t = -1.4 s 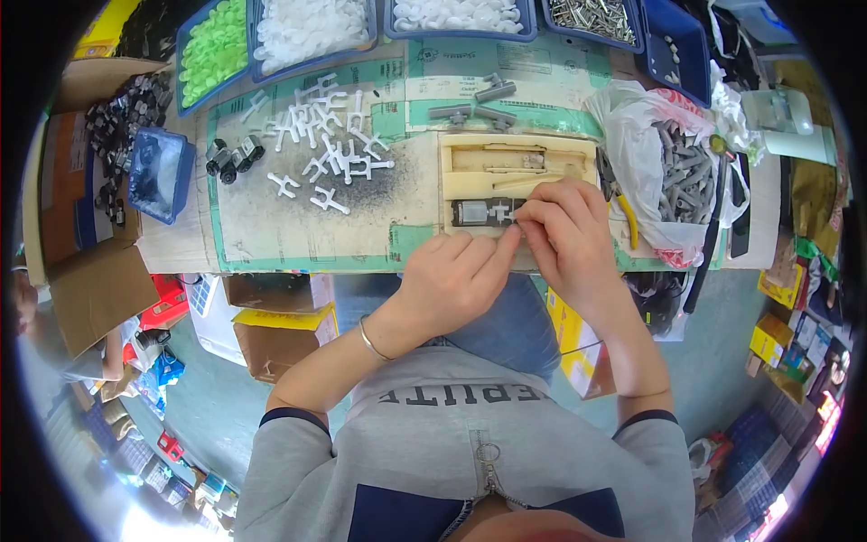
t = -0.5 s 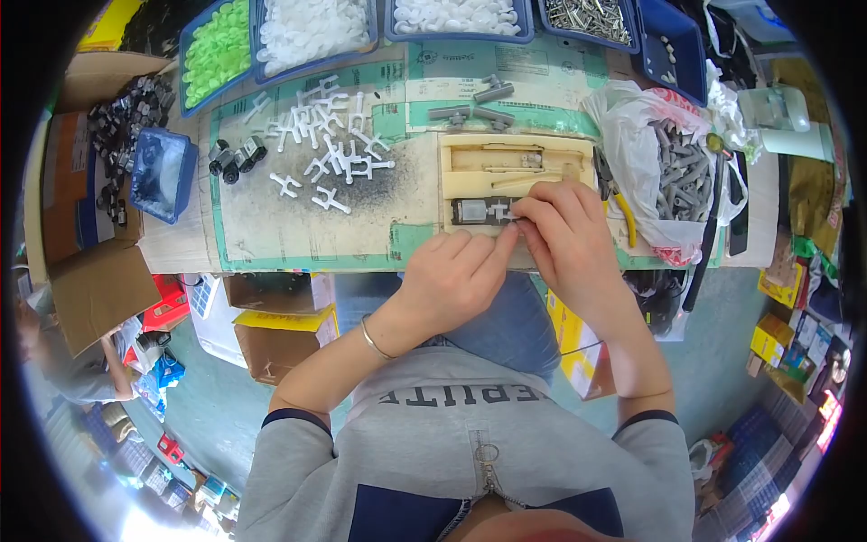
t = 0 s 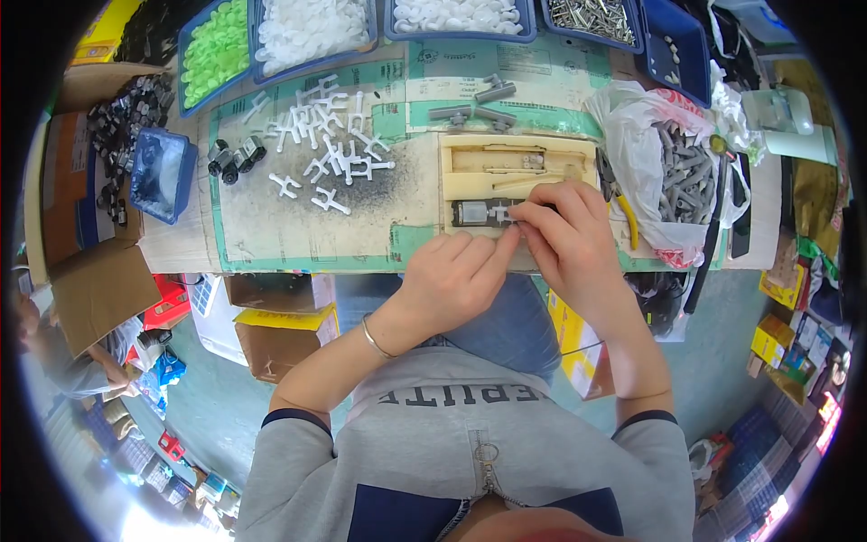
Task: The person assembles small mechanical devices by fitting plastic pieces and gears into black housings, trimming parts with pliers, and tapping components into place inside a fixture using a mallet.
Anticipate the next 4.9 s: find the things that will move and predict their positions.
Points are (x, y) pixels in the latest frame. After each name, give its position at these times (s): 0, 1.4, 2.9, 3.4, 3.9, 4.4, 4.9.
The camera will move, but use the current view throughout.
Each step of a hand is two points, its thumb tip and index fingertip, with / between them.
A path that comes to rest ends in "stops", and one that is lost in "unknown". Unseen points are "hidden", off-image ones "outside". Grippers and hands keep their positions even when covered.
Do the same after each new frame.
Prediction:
green plastic gear: hidden hidden hidden hidden (200, 57) (303, 84) (492, 176)
thin metal axle pin: hidden hidden outside (579, 30) (586, 69) (521, 128) (502, 170)
left hand: (492, 256)/(516, 229) (474, 258)/(509, 228) (230, 48)/(222, 46) (225, 48)/(223, 39) (225, 24)/(219, 12) (417, 91)/(417, 85) (455, 149)/(484, 150)
right hand: (529, 232)/(524, 211) (576, 17)/(582, 2) outside (591, 22)/(590, 10) (608, 71)/(618, 48) (542, 138)/(567, 115) (505, 200)/(526, 186)

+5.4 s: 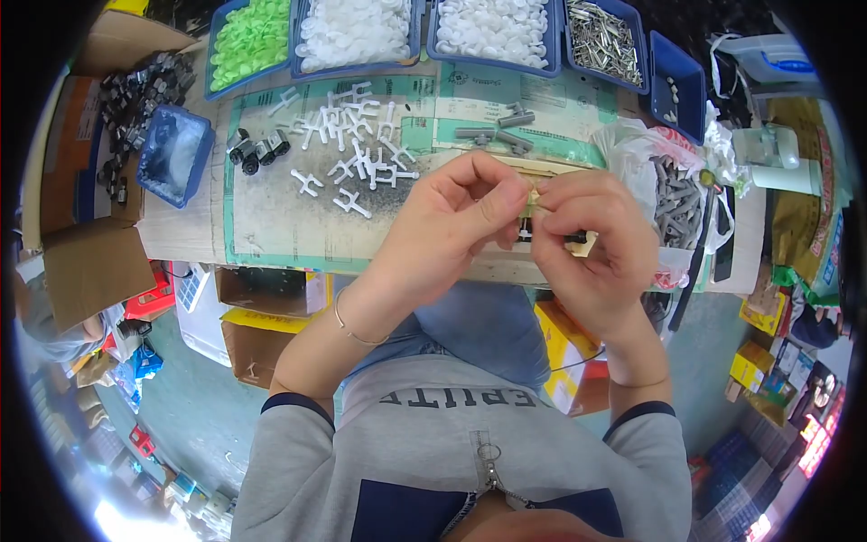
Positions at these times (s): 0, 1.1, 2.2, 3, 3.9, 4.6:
green plastic gear: (528, 203) (531, 218) (534, 246) (536, 244) (538, 230) (536, 221)
thin metal axle pin: (540, 207) hidden (538, 254) (543, 249) (540, 236) (536, 226)
left hand: (505, 180)/(510, 187) (534, 236)/(523, 217) (540, 269)/(531, 243) (534, 263)/(540, 223) (524, 242)/(531, 205) (520, 235)/(529, 202)
right hand: (536, 222)/(552, 219) (528, 244)/(538, 216) (546, 261)/(552, 254) (547, 255)/(556, 245) (547, 246)/(555, 238) (547, 235)/(552, 227)

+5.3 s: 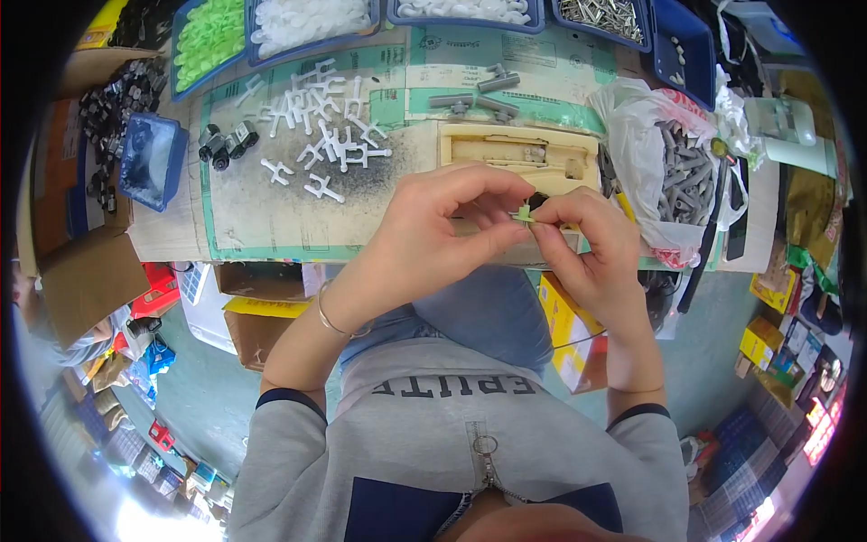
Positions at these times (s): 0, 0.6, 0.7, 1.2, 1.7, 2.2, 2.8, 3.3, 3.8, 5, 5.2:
green plastic gear: (523, 215) (534, 198) (535, 200) (542, 208) (530, 222) (529, 206) stops
thin metal axle pin: (526, 221) (537, 204) (538, 204) (546, 213) (535, 228) hidden hidden (527, 210) stops
left hand: (518, 237)/(524, 193) (508, 234)/(513, 185) (500, 235)/(510, 188) (512, 239)/(515, 192) (527, 248)/(538, 191) (487, 227)/(499, 207) (492, 236)/(505, 217) (502, 246)/(516, 226) (509, 247)/(518, 224) (503, 254)/(522, 223) (510, 246)/(526, 224)
right hand: (535, 229)/(543, 217) (546, 214)/(554, 205) (548, 214)/(555, 205) (555, 216)/(564, 211) (543, 228)/(551, 221) (546, 217)/(552, 212) (543, 220)/(547, 212) (553, 221)/(555, 201) (544, 224)/(543, 198) stops

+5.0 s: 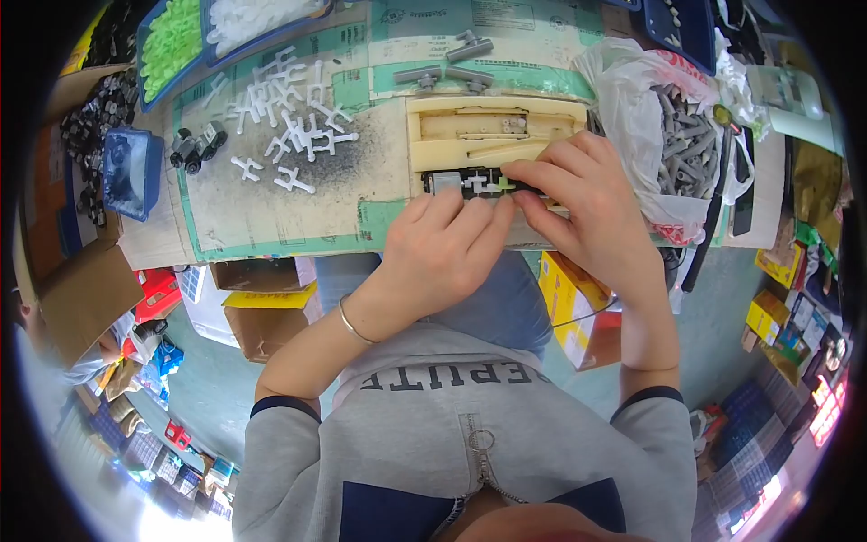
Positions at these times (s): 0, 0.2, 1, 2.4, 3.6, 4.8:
left hand: (484, 237)/(502, 203) (493, 227)/(507, 203) (478, 250)/(498, 214) (191, 212)/(178, 198) (125, 177)/(127, 173) (356, 182)/(347, 147)
right hand: (527, 202)/(522, 174) (525, 203)/(522, 176) (539, 200)/(533, 171) (683, 146)/(692, 132) (725, 132)/(721, 114) (503, 255)/(517, 177)

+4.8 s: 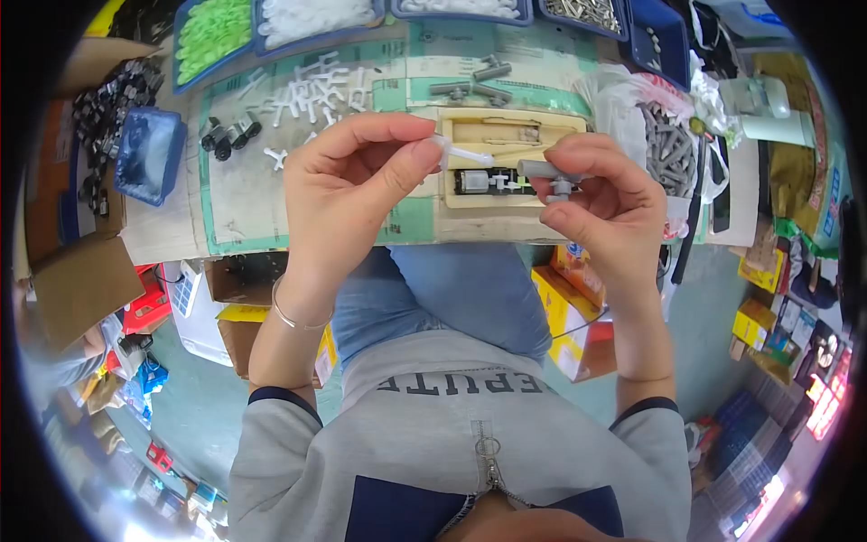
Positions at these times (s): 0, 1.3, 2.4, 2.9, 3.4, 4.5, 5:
grey plastic tube piece: (549, 173) (530, 189) (521, 193) (521, 191) (522, 184) (494, 177) (500, 177)
white plastic plunger: (458, 152) (482, 185) (477, 178) (477, 179) (479, 176) (453, 169) (456, 168)
left hand: (429, 154)/(424, 125) (464, 198)/(468, 162) (466, 188)/(457, 178) (466, 193)/(457, 184) (470, 189)/(460, 183) (442, 180)/(434, 177) unknown
right hand: (543, 218)/(554, 156) (521, 224)/(532, 177) (515, 219)/(524, 189) (520, 222)/(526, 184) (522, 218)/(528, 182) (494, 212)/(499, 172) (501, 212)/(507, 174)

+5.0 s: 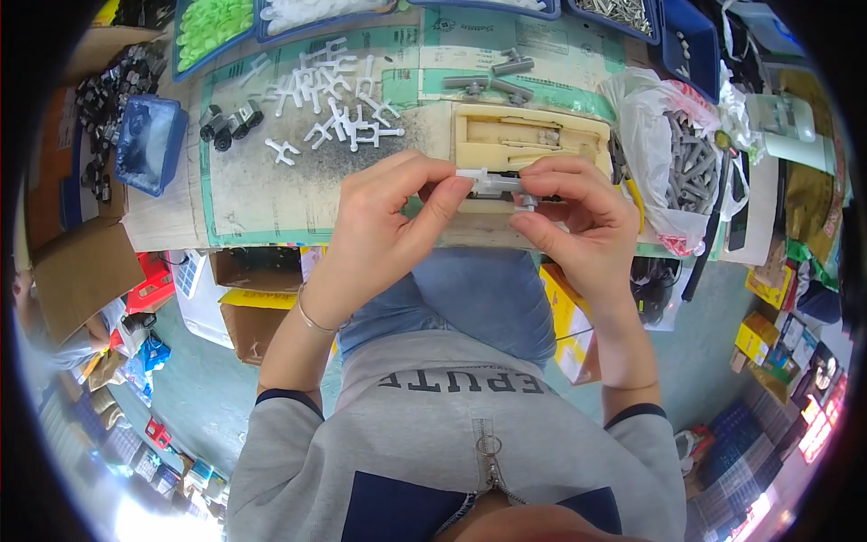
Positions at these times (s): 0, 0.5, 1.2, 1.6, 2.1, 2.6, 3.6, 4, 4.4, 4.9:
grey plastic tube piece: (516, 187) (521, 190) (527, 195) (542, 209) (589, 200) (572, 194) stops
white plastic plunger: (469, 173) (473, 172) (485, 181) (494, 196) (559, 186) (542, 188) stops

